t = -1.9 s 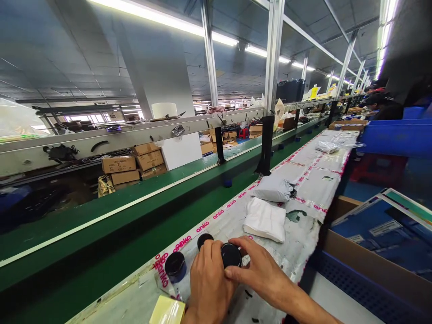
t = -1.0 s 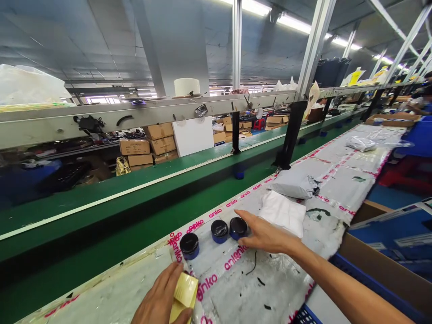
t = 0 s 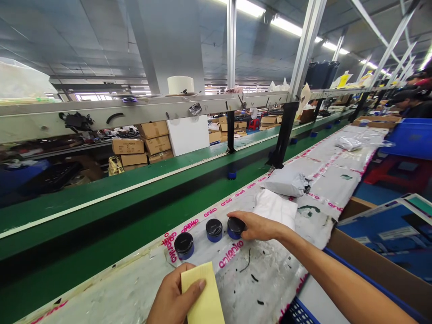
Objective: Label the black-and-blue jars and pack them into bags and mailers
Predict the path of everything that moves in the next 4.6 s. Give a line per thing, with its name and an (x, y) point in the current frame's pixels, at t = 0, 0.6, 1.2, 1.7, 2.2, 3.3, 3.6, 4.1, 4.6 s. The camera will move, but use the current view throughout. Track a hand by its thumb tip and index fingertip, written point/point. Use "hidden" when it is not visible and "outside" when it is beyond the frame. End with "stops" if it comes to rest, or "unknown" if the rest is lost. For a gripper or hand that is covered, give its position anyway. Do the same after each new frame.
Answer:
yellow label backing strip: (203, 295) (212, 288) (207, 289) (209, 294) (211, 296) (202, 302) (192, 294) (181, 268) (181, 268)
left hand: (209, 277)/(201, 286) (216, 259)/(213, 263) (217, 255)/(218, 261) (219, 261)/(216, 278) (217, 265)/(207, 288) (206, 274)/(202, 288) (191, 287)/(191, 273) (238, 241)/(235, 212) (239, 236)/(241, 214)
right hand: (246, 237)/(228, 216) (236, 235)/(230, 210) (221, 256)/(215, 254) (223, 260)/(219, 265) (228, 261)/(225, 269) (226, 261)/(226, 267) (236, 242)/(235, 247) (250, 220)/(250, 226) (251, 223)/(251, 228)

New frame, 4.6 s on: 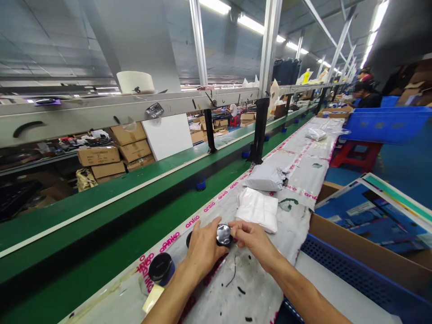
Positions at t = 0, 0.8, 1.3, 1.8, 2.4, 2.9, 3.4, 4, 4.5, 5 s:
black-and-blue jar: (224, 235) (228, 236) (228, 236) (228, 236) (228, 237) (227, 236) (226, 235) (217, 225) stops
left hand: (223, 247)/(223, 222) (225, 244)/(227, 227) (224, 244)/(226, 228) (226, 244)/(226, 227) (226, 242)/(226, 227) (226, 243)/(226, 227) (224, 243)/(224, 227) (219, 238)/(214, 213) (155, 234)/(154, 225) (180, 201)/(176, 192)
right hand: (232, 232)/(233, 237) (235, 237)/(234, 243) (234, 235)/(233, 242) (235, 235)/(233, 242) (236, 236)/(233, 241) (232, 234)/(231, 232) (230, 232)/(231, 229) (240, 225)/(235, 228) (227, 236)/(222, 214) (225, 230)/(223, 210)

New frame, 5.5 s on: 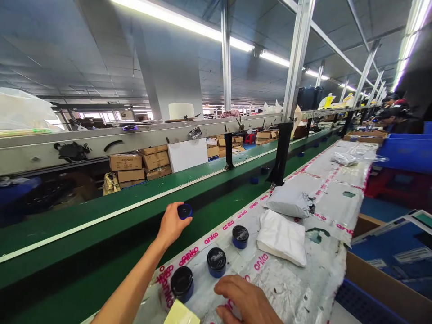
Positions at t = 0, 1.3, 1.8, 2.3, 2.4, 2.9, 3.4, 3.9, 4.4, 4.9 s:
black-and-blue jar: (184, 212) outside stops
yellow label backing strip: (181, 315) outside outside outside outside outside outside outside outside outside
left hand: (190, 216)/(184, 206) outside outside unknown
right hand: (225, 311)/(211, 294) outside outside outside outside outside outside outside outside outside

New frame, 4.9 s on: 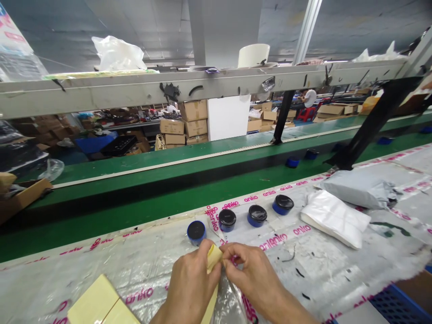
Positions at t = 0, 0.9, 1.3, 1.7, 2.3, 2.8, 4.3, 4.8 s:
black-and-blue jar: (196, 232) (196, 232) (196, 232) (196, 232) (196, 232) (196, 232) (235, 241) (231, 252)
yellow label backing strip: (213, 279) (163, 270) stops
left hand: (212, 262)/(213, 254) (198, 255)/(197, 241) (211, 254)/(214, 266) (208, 254)/(209, 265) (206, 263)/(208, 275) (193, 242)/(176, 211) (237, 249)/(220, 211) (234, 264)/(218, 219)
right hand: (228, 264)/(220, 268) (219, 250)/(221, 256) (213, 252)/(216, 260) (211, 246)/(210, 254) (214, 258)/(213, 266) (219, 237)/(219, 245) (237, 249)/(252, 218) (245, 251)/(248, 257)

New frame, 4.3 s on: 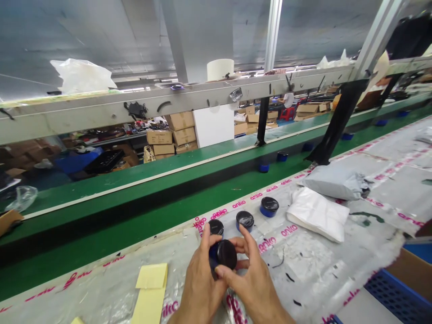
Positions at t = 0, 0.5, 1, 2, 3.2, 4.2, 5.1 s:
black-and-blue jar: (223, 256) (221, 268) (224, 270) (226, 274) stops
left hand: (225, 265)/(205, 226) (224, 282)/(205, 234) (228, 283)/(213, 237) (229, 288)/(214, 240) (228, 287)/(215, 241) stops
right hand: (224, 266)/(238, 229) (232, 267)/(236, 274) (232, 273)/(234, 278) (234, 275)/(237, 279) (237, 277)/(236, 280) stops

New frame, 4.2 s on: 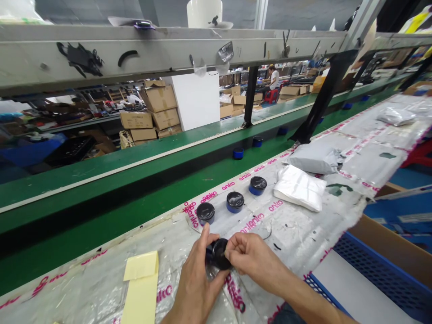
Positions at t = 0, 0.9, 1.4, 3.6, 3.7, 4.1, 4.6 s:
black-and-blue jar: (219, 254) (219, 254) (219, 255) (251, 214) stops
black-and-blue jar: (238, 153) (238, 153) (238, 153) (218, 156) (212, 155) (188, 238) (191, 264)
right hand: (230, 255)/(229, 258) (230, 257)/(229, 259) (230, 257)/(229, 260) (216, 157)/(218, 152) (212, 162)/(215, 153) (196, 254)/(201, 219) (205, 275)/(201, 240)

